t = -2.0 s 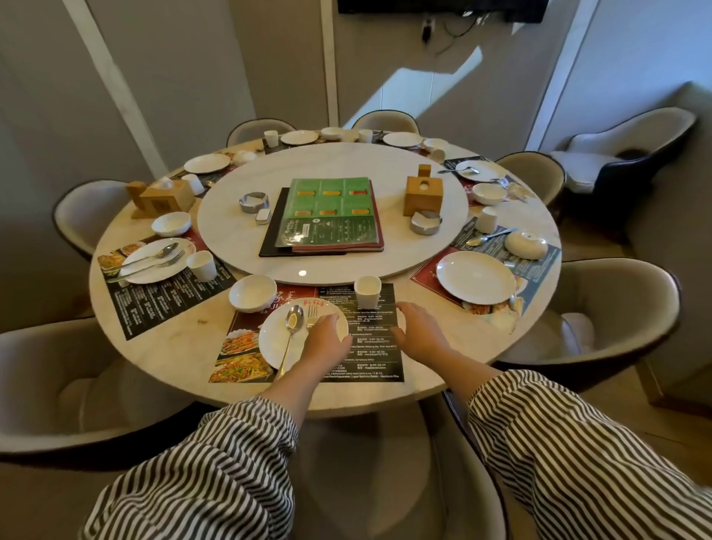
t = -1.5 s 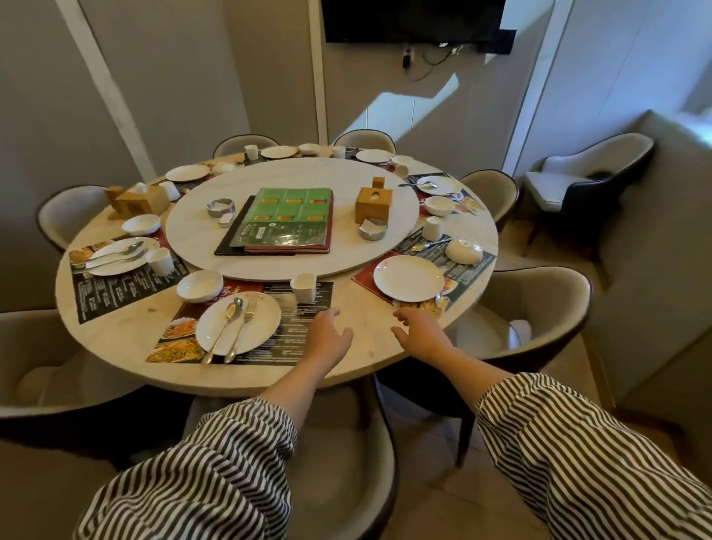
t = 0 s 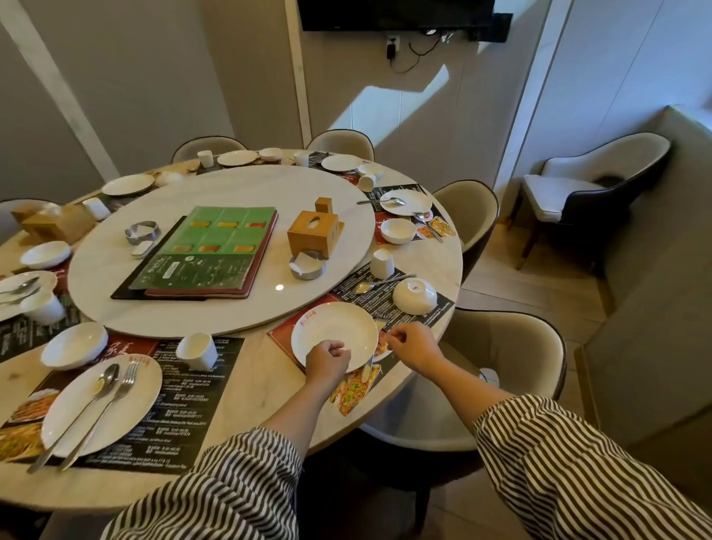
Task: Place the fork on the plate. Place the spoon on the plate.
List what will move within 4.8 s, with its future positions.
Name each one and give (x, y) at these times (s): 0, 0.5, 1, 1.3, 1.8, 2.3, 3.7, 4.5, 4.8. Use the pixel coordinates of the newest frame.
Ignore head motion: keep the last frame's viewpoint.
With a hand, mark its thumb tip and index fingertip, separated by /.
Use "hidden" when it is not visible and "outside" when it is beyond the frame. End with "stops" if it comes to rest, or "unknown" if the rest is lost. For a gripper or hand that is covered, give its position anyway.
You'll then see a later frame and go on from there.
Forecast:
silver fork: (375, 351) hidden hidden hidden (380, 328) (391, 331) (334, 343) stops
left hand: (347, 351)/(343, 345) (345, 341)/(341, 339) (359, 349)/(358, 351) (370, 359)/(362, 360) (376, 361)/(372, 356) (392, 351)/(387, 343) (351, 349)/(341, 353) stops
right hand: (387, 338)/(385, 346) (386, 326)/(386, 330) (391, 322)/(394, 327) (391, 333)/(387, 340) (383, 337)/(386, 338) (389, 325)/(392, 334) (393, 279)/(388, 279) (383, 277)/(382, 282) (382, 279)/(383, 283)

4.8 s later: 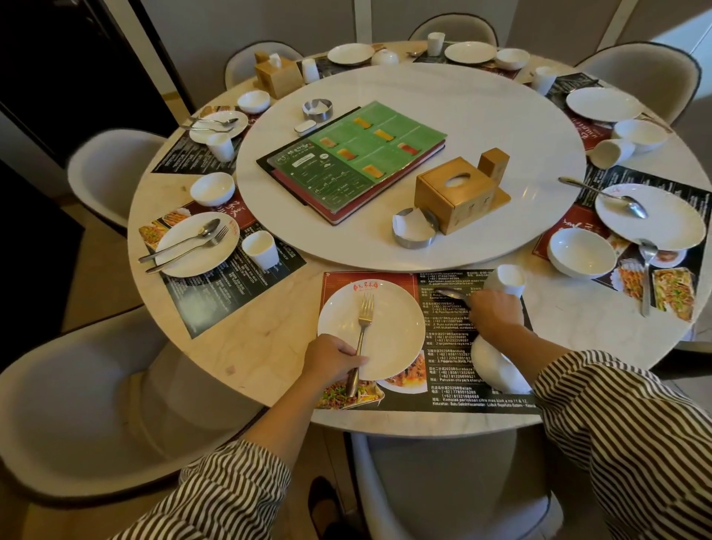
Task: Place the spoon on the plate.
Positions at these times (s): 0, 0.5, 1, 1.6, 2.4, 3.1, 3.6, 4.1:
silver fork: (360, 340) (357, 337) (360, 336) (365, 336) (366, 337) (368, 340) (367, 341) (393, 344)
silver spoon: (469, 299) (454, 276) (389, 329) (380, 338) (383, 342) (390, 340) (392, 341) (417, 342)
left hand: (368, 357)/(357, 355) (364, 353)/(353, 353) (360, 353)/(349, 355) (360, 354)/(349, 357) (361, 356)/(350, 358) (364, 358)/(352, 363) (364, 359)/(352, 363) (347, 338)/(340, 340)
right hand: (480, 305)/(479, 309) (461, 281)/(453, 290) (385, 325)/(391, 333) (374, 335)/(378, 343) (375, 336)/(379, 342) (378, 332)/(387, 339) (380, 335)/(387, 341) (397, 324)/(405, 320)

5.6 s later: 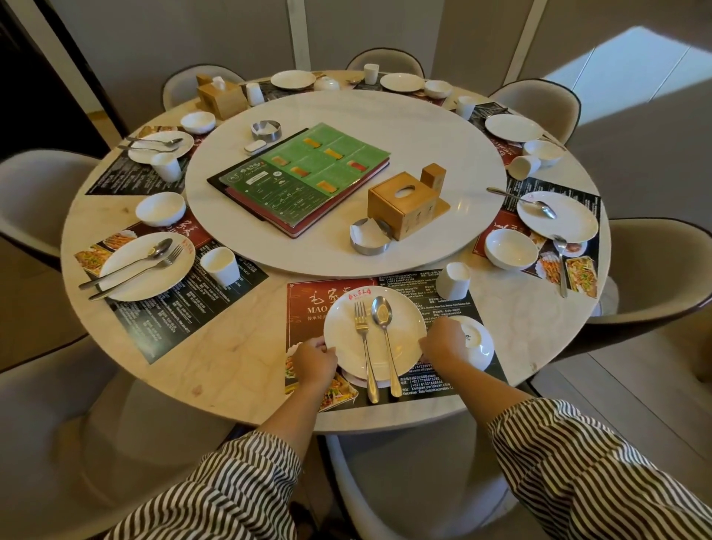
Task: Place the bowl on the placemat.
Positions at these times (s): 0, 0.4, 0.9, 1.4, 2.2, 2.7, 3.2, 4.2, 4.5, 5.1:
small white bowl: (466, 343) (466, 343) (466, 343) (466, 343) (458, 344) (461, 342) (462, 345) (461, 329) stops
left hand: (335, 348)/(328, 339) (335, 347)/(328, 337) (335, 347)/(332, 336) (348, 334)/(330, 323) (473, 364)/(456, 328) (489, 374)/(457, 312) (492, 371)/(457, 312) (448, 327)/(455, 334) (453, 350)/(454, 351) (450, 347)/(441, 339)
right hand: (429, 340)/(430, 338) (430, 342)/(431, 338) (432, 340)/(432, 335) (443, 325)/(439, 334) (495, 345)/(492, 352) (494, 343)/(497, 348) (493, 341)/(494, 353) (476, 337)/(474, 332) (475, 356)/(476, 351) (493, 340)/(492, 334)

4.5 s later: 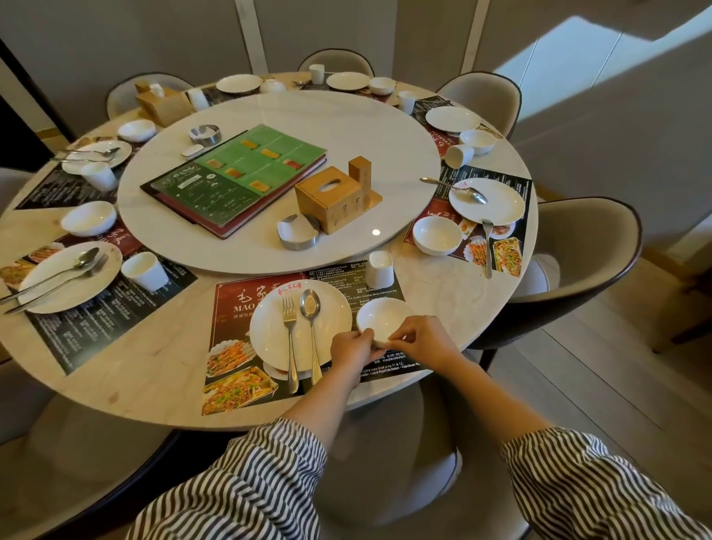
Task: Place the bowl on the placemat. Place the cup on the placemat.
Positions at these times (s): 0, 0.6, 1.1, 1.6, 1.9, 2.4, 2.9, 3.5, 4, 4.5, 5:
small white bowl: (385, 322) (383, 318) (291, 295) (233, 296) stops
left hand: (371, 336)/(373, 337) (364, 333)/(360, 326) (269, 313)/(262, 307) (206, 307)/(204, 304) (207, 301)/(207, 302) (208, 301)/(209, 301) (205, 300)/(204, 291) (345, 322)/(341, 313) (394, 311)/(384, 297) (391, 276)/(381, 252) (383, 269)/(387, 254)
right hand: (386, 339)/(390, 334) (407, 323)/(410, 317) (320, 299)/(319, 304) (256, 307)/(262, 308) (253, 305)/(258, 305) (250, 307)/(255, 303) (276, 293)/(272, 307) (397, 306)/(401, 318) (433, 300)/(434, 297) (419, 285)/(420, 280) (422, 275)/(421, 270)

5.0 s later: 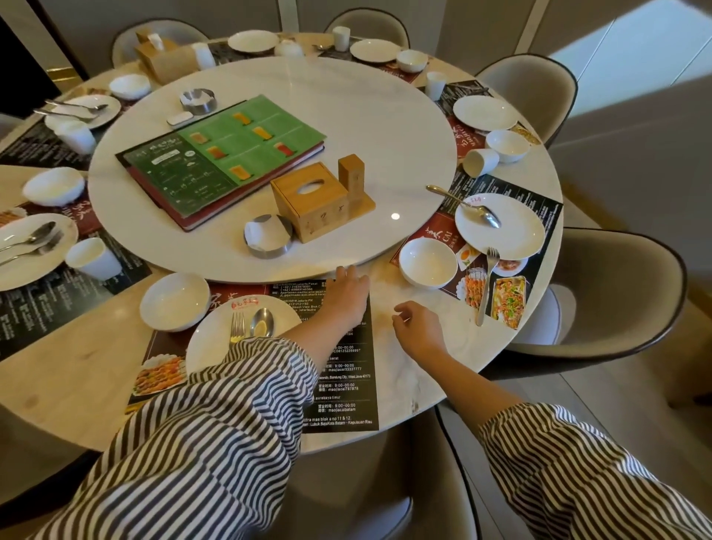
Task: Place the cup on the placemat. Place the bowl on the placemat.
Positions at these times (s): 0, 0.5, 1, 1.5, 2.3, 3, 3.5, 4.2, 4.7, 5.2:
small white cup: (352, 291) (335, 279) (329, 293) stops
left hand: (351, 300)/(361, 280) (341, 278)/(327, 281) (346, 309)/(322, 280) (336, 315)/(324, 278) (342, 318)/(303, 273) (370, 345)/(366, 327) (500, 367)/(489, 347) (497, 329)/(487, 320) (432, 281)/(412, 282) (411, 277)/(397, 276)
right hand: (396, 314)/(398, 305) (391, 311)/(394, 302) (387, 312)/(388, 304) (384, 313)/(385, 304) (375, 313)/(378, 303) (419, 331)/(422, 319) (561, 340)/(550, 338) (574, 309)/(566, 313) (510, 254)/(511, 264) (450, 246)/(457, 254)

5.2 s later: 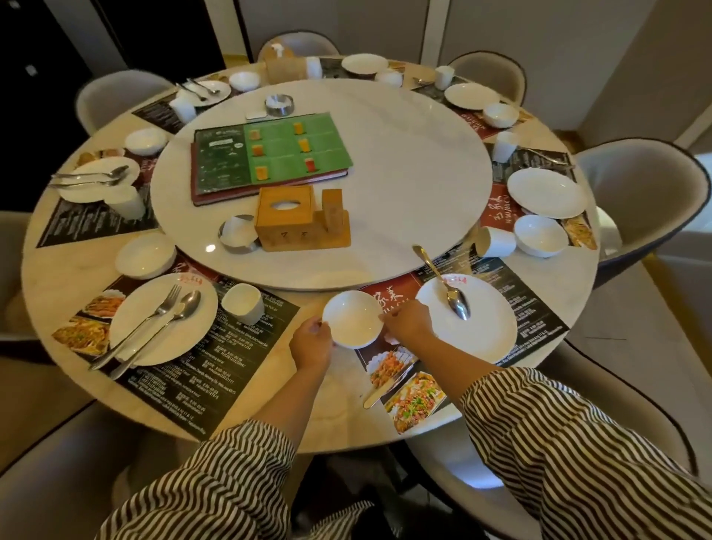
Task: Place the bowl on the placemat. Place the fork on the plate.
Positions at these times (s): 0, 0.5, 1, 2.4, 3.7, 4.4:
small white bowl: (354, 320) (361, 314) (373, 306) (367, 305) stops
silver fork: (388, 384) (388, 384) (388, 384) (417, 363) (494, 315) (489, 295)
left hand: (324, 324)/(319, 317) (332, 320)/(332, 310) (348, 312)/(342, 303) (411, 363)/(404, 356) (461, 319)/(457, 315) (439, 283)/(449, 282)
right hand: (380, 313)/(388, 325) (391, 310)/(388, 324) (404, 299)/(400, 310) (475, 317)/(470, 323) (489, 328)/(491, 338) (487, 308)/(485, 315)

